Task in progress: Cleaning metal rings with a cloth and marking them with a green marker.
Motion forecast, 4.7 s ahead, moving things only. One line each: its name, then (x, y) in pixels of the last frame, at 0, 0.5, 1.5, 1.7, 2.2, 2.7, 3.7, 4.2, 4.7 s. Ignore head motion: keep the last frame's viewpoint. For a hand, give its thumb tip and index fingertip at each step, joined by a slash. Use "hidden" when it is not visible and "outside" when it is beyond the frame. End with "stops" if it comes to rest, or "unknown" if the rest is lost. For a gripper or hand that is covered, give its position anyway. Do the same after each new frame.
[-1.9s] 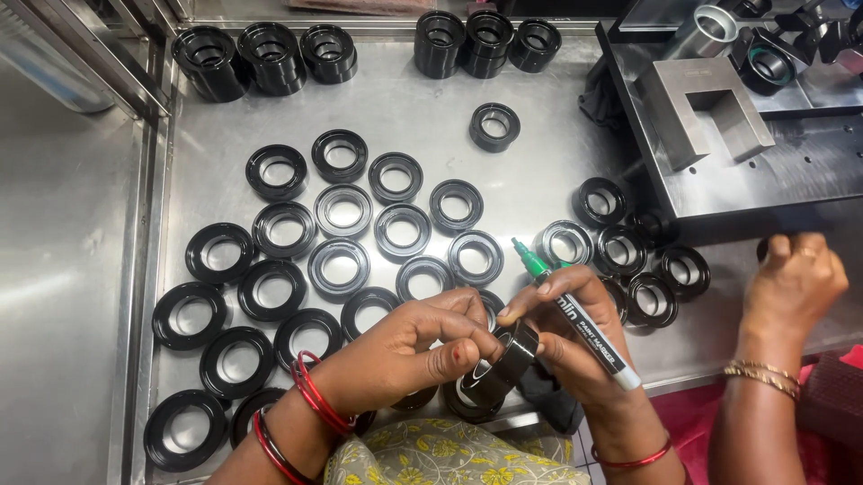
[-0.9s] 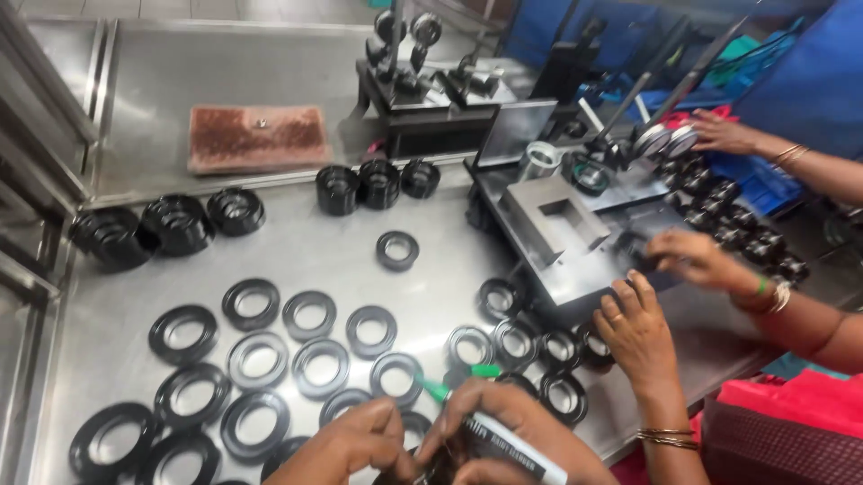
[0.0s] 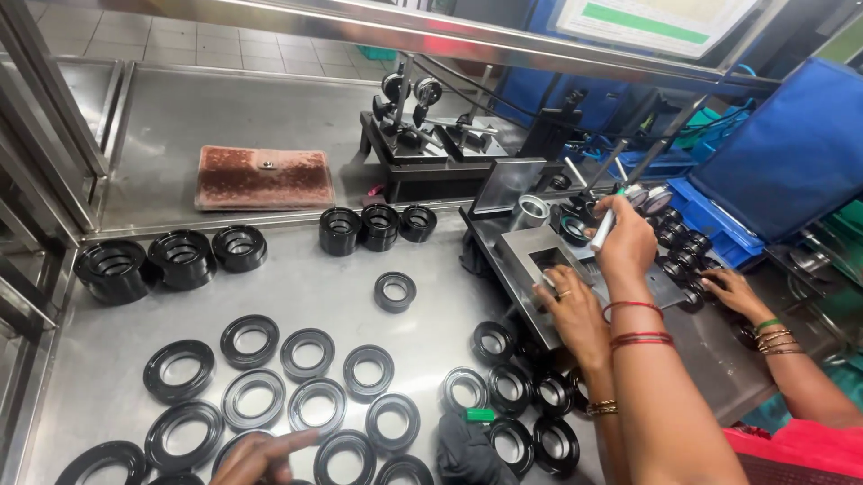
green paint marker: (608, 222) (588, 232) (560, 418) (569, 423) (555, 427) (524, 429) (189, 428) (42, 484) (113, 378)
green marker cap: (480, 415) (480, 415) hidden hidden (428, 421) (328, 480) outside outside outside
black metal ring: (551, 285) (574, 226) (500, 256) (500, 256) (500, 256) (500, 256) hidden hidden hidden
left hand: (294, 465)/(309, 429) (282, 484)/(274, 460) (459, 437)/(469, 418) (457, 407)/(459, 402) (420, 412)/(421, 410) (414, 437)/(410, 420) outside outside outside
right hand: (597, 222)/(599, 211) (591, 232)/(586, 218) (552, 408)/(540, 407) (562, 413)/(550, 415) (546, 415)/(534, 417) (521, 414)/(506, 417) (175, 481)/(169, 474) outside (92, 409)/(92, 396)

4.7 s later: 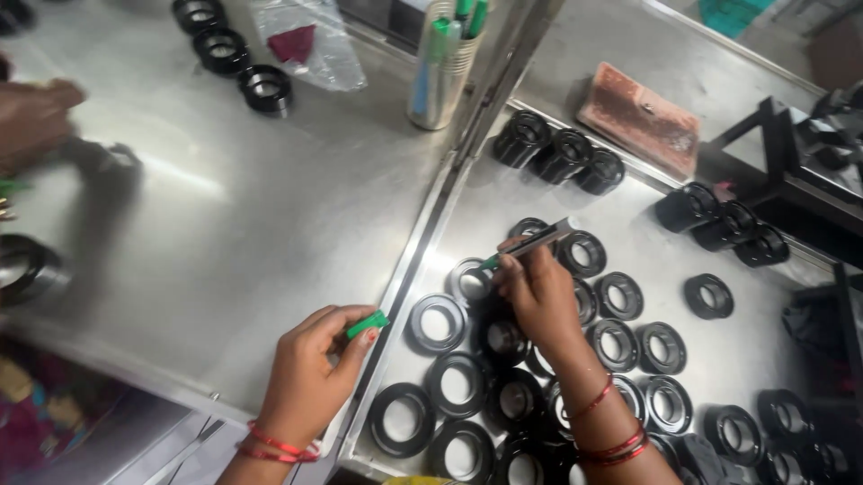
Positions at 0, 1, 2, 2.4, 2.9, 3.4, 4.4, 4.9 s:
green paint marker: (527, 244) (570, 261) (533, 305) (471, 347) (445, 374) (528, 342) (494, 417) (629, 349)
green marker cap: (365, 323) (577, 217) stops
black metal ring: (472, 282) (472, 282) (312, 230) (276, 207) stops
black metal ring: (437, 323) (437, 323) (312, 288) (286, 280) (245, 268) (257, 255) stops
black metal ring: (457, 384) (457, 384) (457, 384) (457, 384) (457, 384) (457, 384) (337, 283) (322, 240)
black metal ring: (402, 419) (402, 419) (402, 419) (402, 419) (402, 419) (402, 419) (321, 342) (281, 301)
left hand: (373, 329)/(375, 312) (454, 253)/(485, 235) (310, 277)/(322, 244) (311, 273)/(317, 232) (324, 295)/(329, 261) (341, 323)/(355, 289) (317, 331)/(334, 296) (431, 419)/(466, 345)
right hand: (505, 257)/(504, 246) (548, 274)/(547, 260) (513, 319)/(518, 302) (464, 361)/(460, 348) (428, 393)/(422, 374) (492, 369)/(487, 355) (479, 428)/(474, 410) (592, 359)/(588, 348)

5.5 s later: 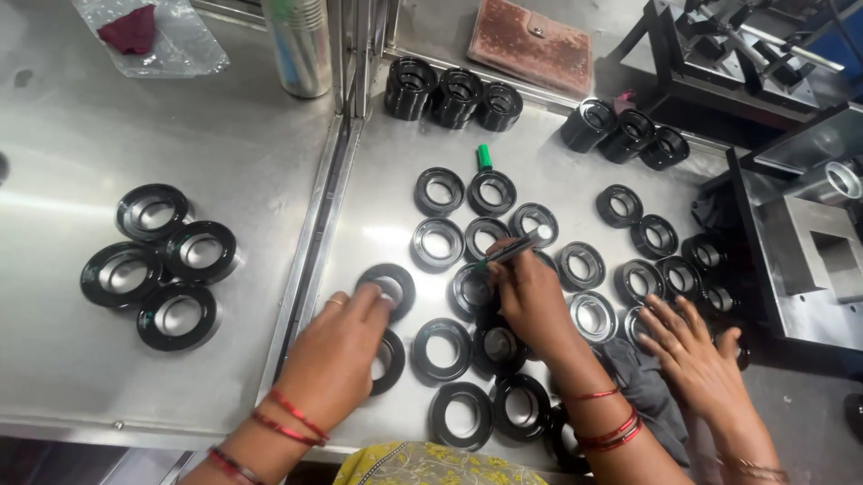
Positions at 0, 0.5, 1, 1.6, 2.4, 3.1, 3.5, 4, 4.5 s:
green paint marker: (512, 248) (508, 200) (471, 167) (516, 144) (566, 189) (562, 225) (557, 235) (612, 240) (637, 273)
black metal ring: (386, 291) (251, 223) (214, 182) (214, 182) (214, 182) (214, 182) (214, 182) hidden hidden
black metal ring: (378, 361) (257, 286) (227, 248) (227, 248) (227, 248) (227, 248) hidden hidden hidden
black metal ring: (437, 244) (437, 244) (437, 244) (437, 244) (423, 248) (337, 235) (239, 214) (155, 183) hidden
black metal ring: (475, 290) (475, 290) (475, 290) (475, 290) (465, 293) (399, 235) (300, 202) (219, 173) (205, 169)
black metal ring: (441, 350) (441, 350) (441, 350) (441, 350) (431, 352) (365, 294) (285, 260) (205, 225) (186, 221)
left hand: (359, 346)/(384, 311) (252, 277)/(258, 240) (395, 293)/(415, 237) (432, 324)/(460, 241) (422, 317)/(458, 297) (348, 278)/(383, 245) (272, 246)/(297, 215) (196, 217)/(212, 177) (462, 230)/(466, 196)
right hand: (497, 263)/(499, 247) (488, 215)/(491, 202) (461, 183)/(465, 174) (494, 161)/(498, 152) (543, 201)/(547, 200) (540, 242)/(543, 233) (546, 246)/(546, 237) (587, 246)/(590, 241) (610, 285)/(609, 280)

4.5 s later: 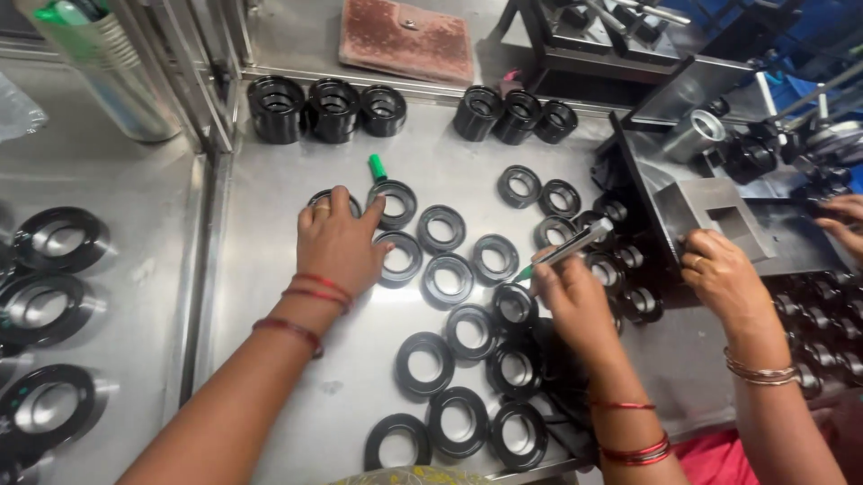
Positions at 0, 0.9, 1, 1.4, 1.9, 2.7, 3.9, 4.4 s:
green paint marker: (564, 251) (498, 293) (507, 294) (474, 319) (442, 339) (427, 416) (543, 352) (552, 413)
black metal ring: (333, 209) (178, 247) (134, 281) (53, 297) hidden hidden hidden hidden
black metal ring: (391, 203) (240, 217) (192, 246) (117, 261) (34, 259) (34, 263) hidden hidden
black metal ring: (395, 257) (250, 288) (207, 311) (132, 323) (91, 325) outside hidden hidden
black metal ring: (425, 365) (425, 365) (425, 365) (425, 365) (425, 365) (425, 365) (394, 371) (131, 338)
black metal ring: (398, 447) (398, 447) (398, 447) (398, 447) (398, 447) (398, 447) (386, 459) (188, 399)
black metal ring: (457, 422) (457, 422) (457, 422) (457, 422) (457, 422) hidden (441, 422) (202, 317)
left hand: (382, 243)/(379, 206) (231, 271)/(236, 231) (193, 291)/(193, 249) (125, 308)/(122, 269) (83, 316)/(76, 253) (271, 376)/(299, 320) (398, 438)/(415, 424) (177, 391)/(198, 337)
right hand: (541, 269)/(539, 262) (482, 306)/(484, 290) (484, 304)/(485, 288) (462, 332)/(461, 318) (441, 347)/(441, 326) (424, 411)/(419, 393) (524, 353)/(526, 337) (529, 420)/(528, 403)

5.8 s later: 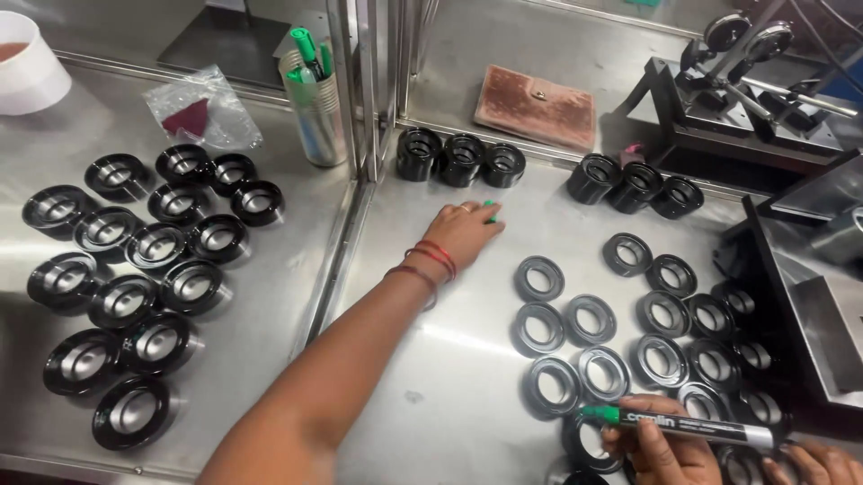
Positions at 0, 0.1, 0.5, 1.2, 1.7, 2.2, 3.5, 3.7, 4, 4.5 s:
green paint marker: (677, 424) (672, 425) (607, 338) (522, 342) (277, 233) (287, 210) stops
green marker cap: (489, 210) (485, 227) (463, 309) (475, 352) (255, 257) (263, 237) stops
black metal ring: (539, 279) (539, 279) (539, 279) (539, 279) (539, 279) (539, 279) (539, 279) (539, 279) (539, 279) (547, 323)
black metal ring: (538, 329) (538, 329) (538, 329) (538, 329) (538, 329) hidden (184, 333) hidden hidden hidden
black metal ring: (589, 321) (589, 321) (589, 321) (589, 321) (589, 321) (589, 321) (243, 300) (228, 278) hidden hidden
black metal ring: (552, 387) (552, 387) (552, 387) (552, 387) (552, 387) (548, 390) (250, 356) (230, 327) hidden hidden
black metal ring: (601, 373) (601, 373) (601, 373) (601, 373) (601, 373) (601, 373) (555, 386) (553, 389) (538, 401) (540, 414)
black metal ring: (593, 441) (593, 441) (593, 441) (593, 441) (593, 441) (611, 451) hidden hidden hidden (599, 422)
black metal ring: outside outside outside outside outside outside hidden hidden (555, 480) (470, 451)
left hand: (481, 231)/(497, 224) (477, 227)/(484, 227) (479, 318)/(481, 282) (474, 366)/(477, 341) (283, 259)/(262, 243) (542, 380)/(559, 316) (239, 339)/(245, 309) (220, 314)/(221, 284) (310, 277)/(285, 225) (531, 346)/(535, 327)
right hand: (649, 423)/(631, 406) (644, 420)/(626, 405) (575, 340)/(561, 327) (518, 364)/(511, 355) outside/(567, 404) (566, 479)/(606, 390) (558, 420)/(548, 392) (561, 426)/(551, 396) (564, 462)/(549, 402) (574, 475)/(549, 420)

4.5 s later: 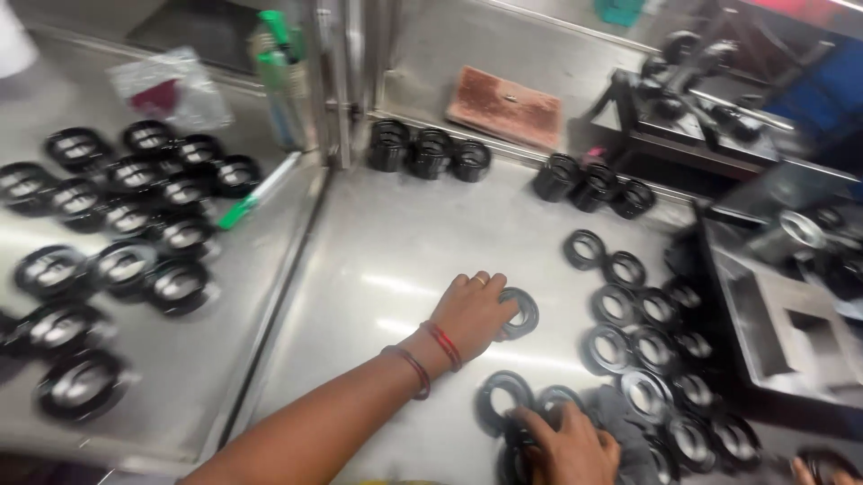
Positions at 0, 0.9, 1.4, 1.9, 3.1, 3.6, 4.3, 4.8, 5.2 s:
dark grey cloth: (623, 431) (623, 431) (623, 431) (623, 431) (716, 459) outside outside outside hidden
black metal ring: (514, 313) (85, 386) hidden hidden hidden hidden hidden hidden hidden
black metal ring: (504, 400) (230, 316) (173, 316) hidden hidden hidden hidden hidden hidden
black metal ring: (558, 407) (295, 278) (237, 274) hidden hidden hidden hidden hidden hidden
black metal ring: (435, 423) (262, 348) hidden hidden hidden hidden hidden hidden hidden
black metal ring: (584, 249) (584, 249) (584, 249) (584, 249) (584, 249) (595, 254) (540, 284) (450, 281) (408, 277)
black metal ring: (622, 269) (622, 269) (622, 269) (622, 269) (641, 269) (637, 276) (576, 309) hidden hidden
black metal ring: (614, 304) (614, 304) (614, 304) (614, 304) (614, 304) (593, 294) (536, 328) (441, 336) (380, 341)
black metal ring: hidden hidden hidden (594, 357) (594, 357) (594, 357) (535, 401) (465, 411) (421, 387)
black metal ring: hidden hidden hidden hidden (714, 302) (689, 287) (624, 305) (533, 305) (468, 295)
black metal ring: hidden hidden hidden hidden hidden (677, 322) (630, 353) (576, 339) (515, 312)
black metal ring: hidden hidden hidden hidden (730, 354) (730, 354) (700, 384) (621, 364) (562, 331)
black metal ring: hidden hidden hidden (668, 373) (668, 373) (675, 379) (640, 405) (569, 380) (522, 345)
black metal ring: hidden hidden hidden (631, 402) (631, 402) (638, 409) (601, 430) (528, 428) (479, 435)
black metal ring: hidden hidden hidden hidden (658, 452) (658, 473) outside outside outside
black metal ring: hidden hidden hidden hidden outside outside outside (486, 480) (423, 460)
left hand: (498, 334)/(503, 316) (173, 385)/(127, 396) (161, 357)/(126, 334) (183, 332)/(161, 305) (702, 340)/(711, 305) (690, 346)/(678, 294) (637, 403)/(617, 315) (534, 400)/(529, 318) (493, 387)/(483, 308)
right hand: (533, 460)/(512, 407) (298, 334)/(261, 317) (208, 330)/(190, 319) (424, 371)/(411, 334) (660, 422)/(689, 395) (701, 421)/(723, 385) (659, 423)/(683, 398) (571, 402)/(598, 374) (518, 380)/(538, 352)

